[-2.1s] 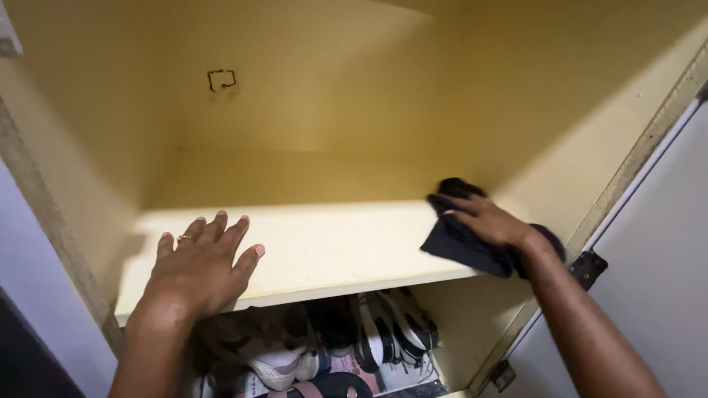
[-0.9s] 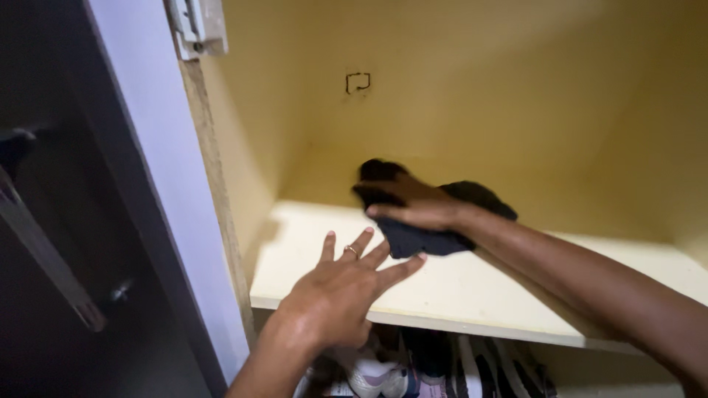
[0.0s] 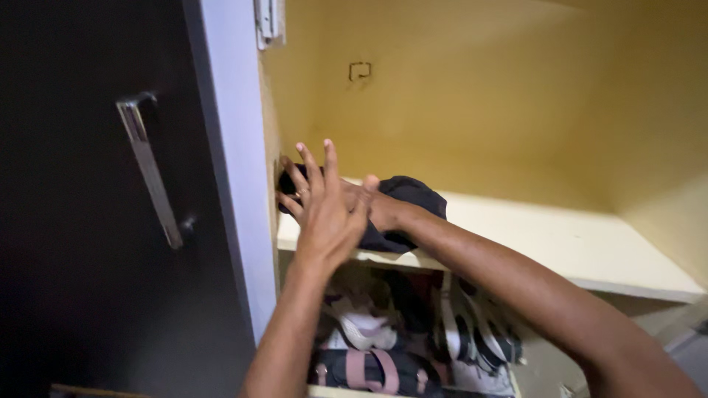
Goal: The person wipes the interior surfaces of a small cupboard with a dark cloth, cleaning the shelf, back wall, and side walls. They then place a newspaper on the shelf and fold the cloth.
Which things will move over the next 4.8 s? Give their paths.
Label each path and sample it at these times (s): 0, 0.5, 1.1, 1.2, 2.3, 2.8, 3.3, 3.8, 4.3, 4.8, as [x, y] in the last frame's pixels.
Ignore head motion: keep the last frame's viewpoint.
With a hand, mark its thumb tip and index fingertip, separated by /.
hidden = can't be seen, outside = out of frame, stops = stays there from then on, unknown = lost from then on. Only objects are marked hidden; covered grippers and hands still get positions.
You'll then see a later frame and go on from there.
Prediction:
dark cloth: [382, 213] [557, 232] [580, 234] [579, 227] [492, 171] [577, 197] [614, 246] [454, 235] [369, 267] [347, 287]
left hand: [378, 181]/[326, 141] [396, 218]/[358, 187] [381, 200]/[357, 181] [388, 197]/[360, 175] [393, 201]/[375, 175] [388, 202]/[372, 174] [390, 206]/[377, 179] [350, 218]/[341, 201] [288, 257]/[287, 245] [260, 288]/[261, 282]
right hand: [330, 220]/[313, 190] [490, 214]/[482, 189] [501, 229]/[494, 204] [518, 217]/[501, 196] [457, 167]/[446, 161] [542, 181]/[546, 170] [574, 216]/[580, 205] [410, 201]/[411, 179] [320, 246]/[297, 219] [301, 247]/[299, 204]

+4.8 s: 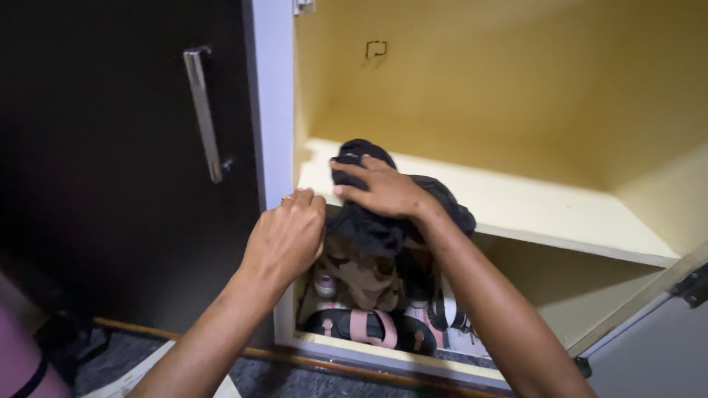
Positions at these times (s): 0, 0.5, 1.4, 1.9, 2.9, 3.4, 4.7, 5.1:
dark cloth: [382, 208] [303, 310] outside outside hidden hidden hidden hidden
newspaper: hidden outside outside outside outside outside outside [209, 377]
left hand: [310, 219]/[310, 215] [266, 263]/[261, 263] outside outside outside outside [224, 362]/[225, 375] [246, 339]/[234, 358]
right hand: [338, 195]/[336, 163] [299, 293]/[280, 266] outside/[241, 369] outside [207, 365]/[219, 354] [220, 314]/[218, 274] [232, 279]/[210, 237] [259, 274]/[243, 267]

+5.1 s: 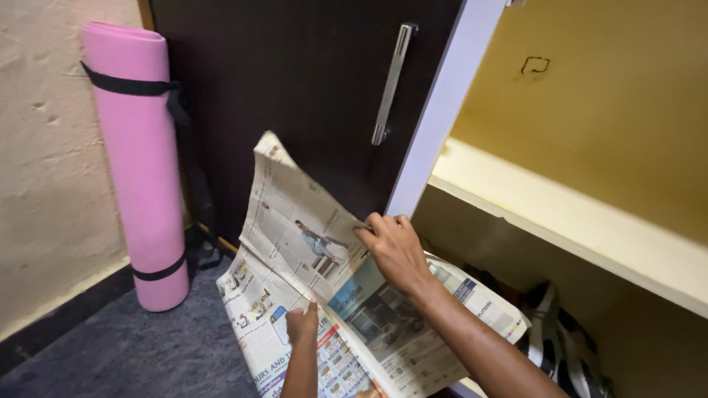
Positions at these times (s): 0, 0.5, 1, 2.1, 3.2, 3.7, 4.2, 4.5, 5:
newspaper: [337, 298] [341, 304] [330, 291] [380, 215] [678, 142] outside [679, 196] [665, 210] [646, 200]
left hand: [315, 299]/[300, 311] [310, 304]/[311, 306] [276, 289]/[278, 295] [466, 140]/[448, 162] outside outside [590, 141]/[553, 135] [551, 170]/[486, 141] [569, 214]/[550, 152]
right hand: [370, 240]/[358, 229] [364, 242]/[357, 236] [363, 245]/[358, 235] [514, 256]/[484, 205] outside outside outside outside [689, 260]/[669, 234]

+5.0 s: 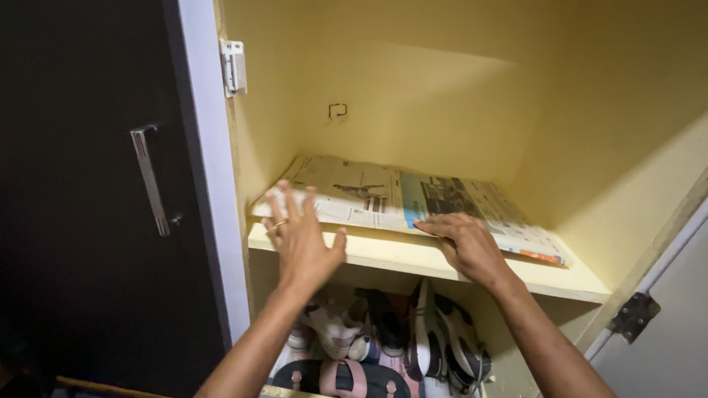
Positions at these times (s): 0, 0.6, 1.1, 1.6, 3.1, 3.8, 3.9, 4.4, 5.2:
newspaper: [400, 201] [397, 211] [388, 211] stops
pair of black sandals with pink straps: [343, 379] [343, 379] [343, 379] [343, 379] [343, 379] outside outside outside outside
left hand: [339, 235]/[305, 190] [355, 233]/[347, 220] [357, 239]/[354, 216] [358, 238]/[353, 205] outside outside outside outside outside
right hand: [436, 238]/[417, 223] [425, 227]/[428, 233] [371, 236]/[374, 217] [433, 239]/[446, 215] outside/[288, 382] outside/[304, 375] outside/[303, 376] outside/[305, 361] outside/[170, 392]

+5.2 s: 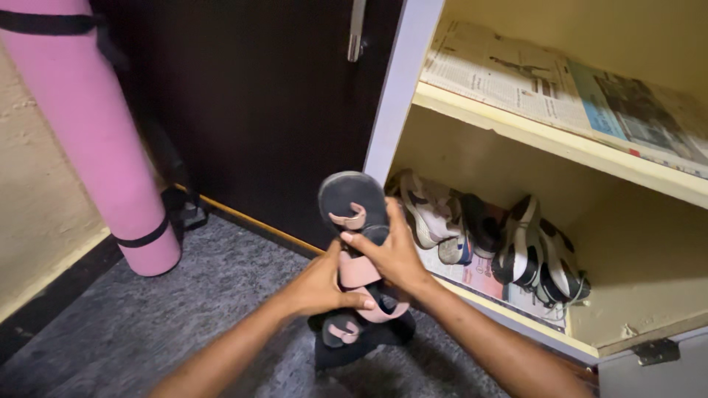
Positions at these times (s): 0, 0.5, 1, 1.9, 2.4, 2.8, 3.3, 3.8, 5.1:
pair of black sandals with pink straps: [360, 271] [277, 287] [267, 305] [421, 267] [439, 257] [436, 241] stops
left hand: [368, 299]/[349, 237] [286, 280]/[276, 265] [270, 289]/[267, 283] [401, 300]/[396, 283] [419, 298]/[415, 274] [428, 260]/[428, 237] [378, 53]/outside outside [345, 262]/[342, 250]
right hand: [346, 237]/[364, 203] [278, 251]/[303, 226] [273, 282]/[290, 268] [431, 268]/[416, 232] [447, 253]/[431, 232] [438, 222]/[429, 213] [408, 78]/[405, 51] outside [347, 257]/[338, 241]

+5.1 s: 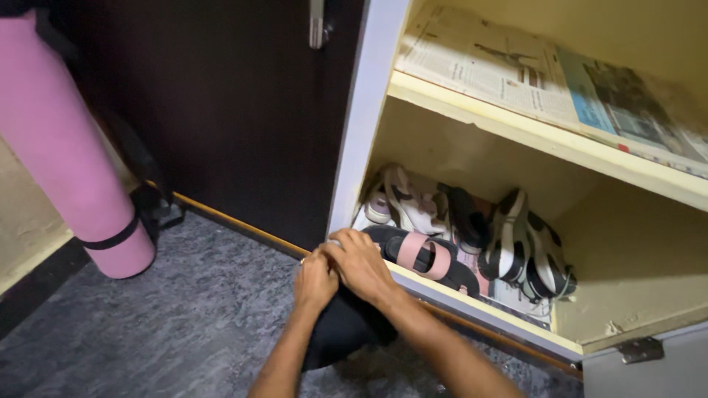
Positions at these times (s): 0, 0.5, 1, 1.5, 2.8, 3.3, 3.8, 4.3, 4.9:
dark cloth: [345, 326] [347, 334] hidden outside hidden hidden hidden hidden hidden
left hand: [332, 265]/[329, 252] [330, 339]/[334, 316] [335, 176]/[336, 155] outside outside unknown
right hand: [333, 262]/[323, 246] [355, 277]/[345, 265] [356, 199]/[349, 157] outside outside unknown

